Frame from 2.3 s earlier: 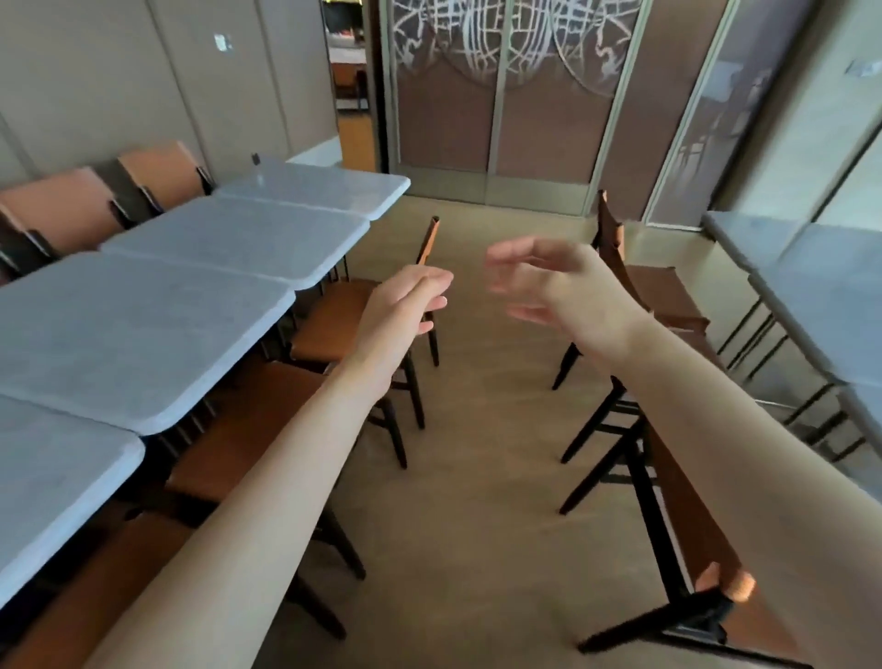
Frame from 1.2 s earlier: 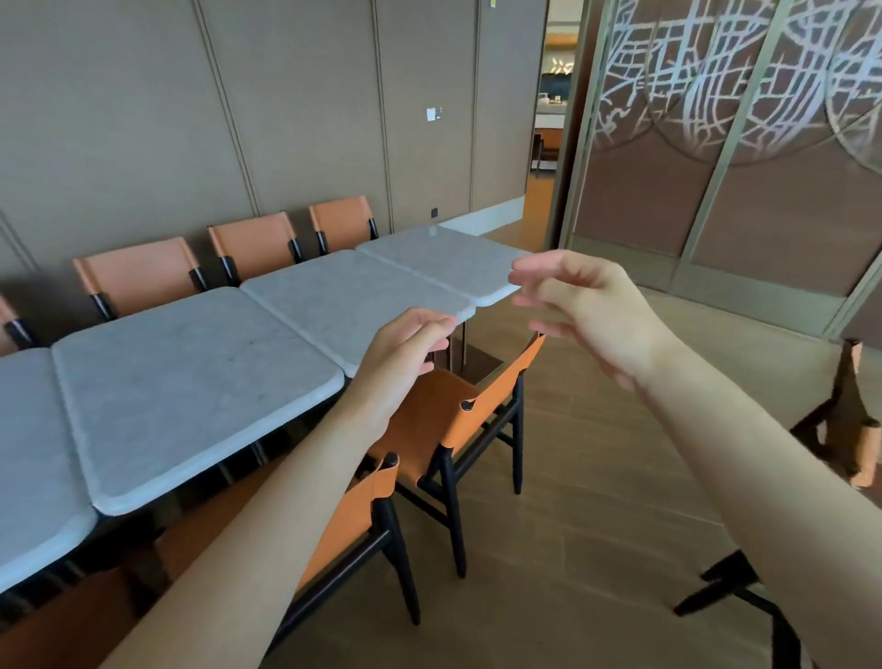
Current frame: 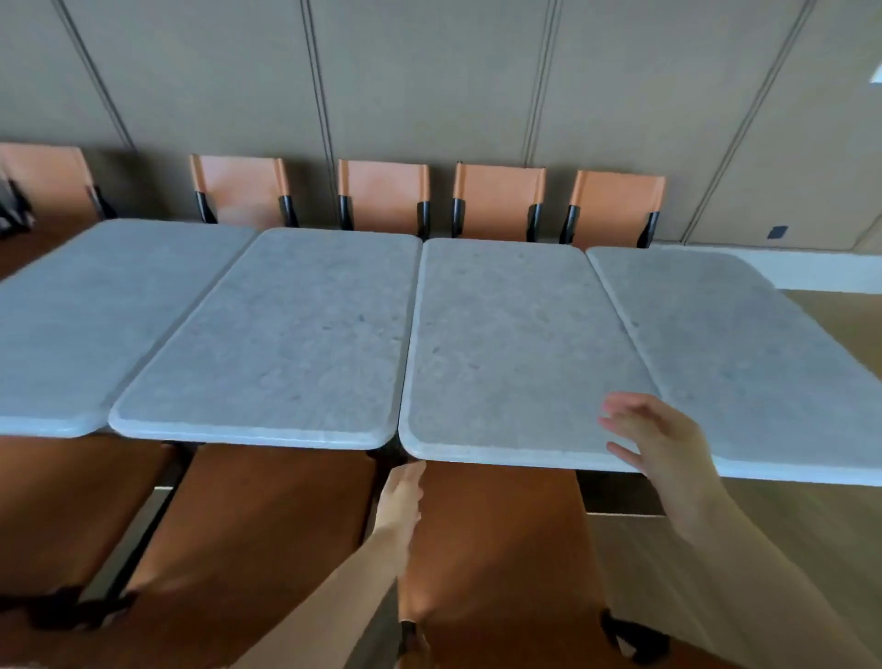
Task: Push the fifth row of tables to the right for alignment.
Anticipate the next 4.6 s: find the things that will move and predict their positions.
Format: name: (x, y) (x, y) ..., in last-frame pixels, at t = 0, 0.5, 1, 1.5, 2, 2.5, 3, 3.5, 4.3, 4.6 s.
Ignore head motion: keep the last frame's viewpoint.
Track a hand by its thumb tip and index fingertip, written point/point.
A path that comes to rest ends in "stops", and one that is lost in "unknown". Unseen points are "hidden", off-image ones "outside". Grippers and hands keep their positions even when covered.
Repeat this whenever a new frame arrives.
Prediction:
right hand: (612, 421)/(603, 408) (623, 431)/(616, 406) (583, 456)/(593, 432) (578, 439)/(573, 416) (581, 481)/(579, 427) (579, 473)/(573, 418) (578, 473)/(576, 425) (578, 471)/(573, 416) (561, 467)/(578, 421) (557, 462)/(572, 412)

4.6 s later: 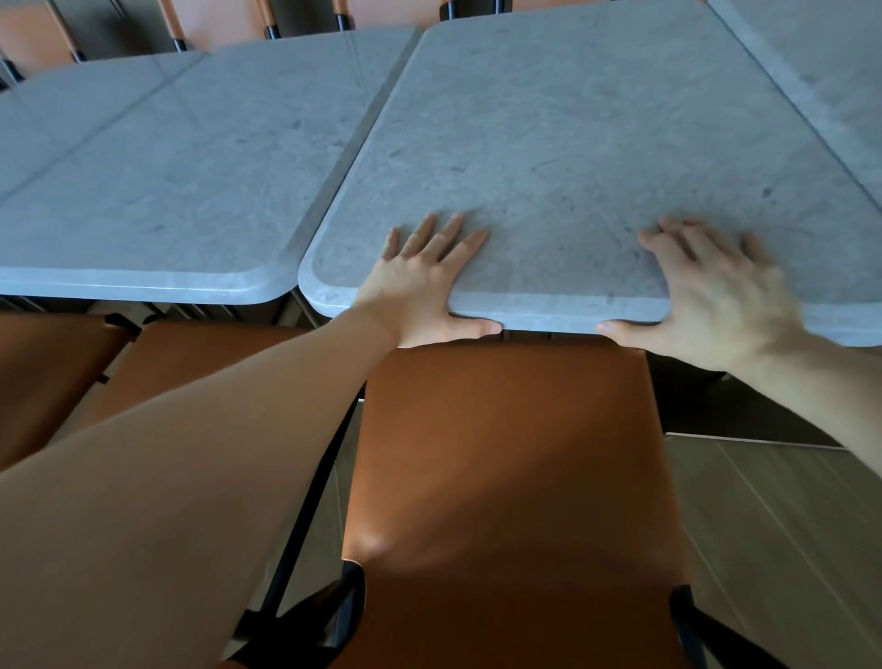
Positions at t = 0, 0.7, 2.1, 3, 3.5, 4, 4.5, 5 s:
grey stone-top table: (586, 141) (581, 143) (583, 120) (575, 138) stops
grey stone-top table: (827, 72) (827, 72) (827, 72) (827, 72) outside outside outside outside
left hand: (498, 328)/(479, 226) (497, 330)/(486, 226) (567, 247)/(561, 209) outside outside outside outside outside
right hand: (597, 324)/(643, 229) (607, 332)/(661, 252) (634, 293)/(639, 209) outside outside outside outside outside

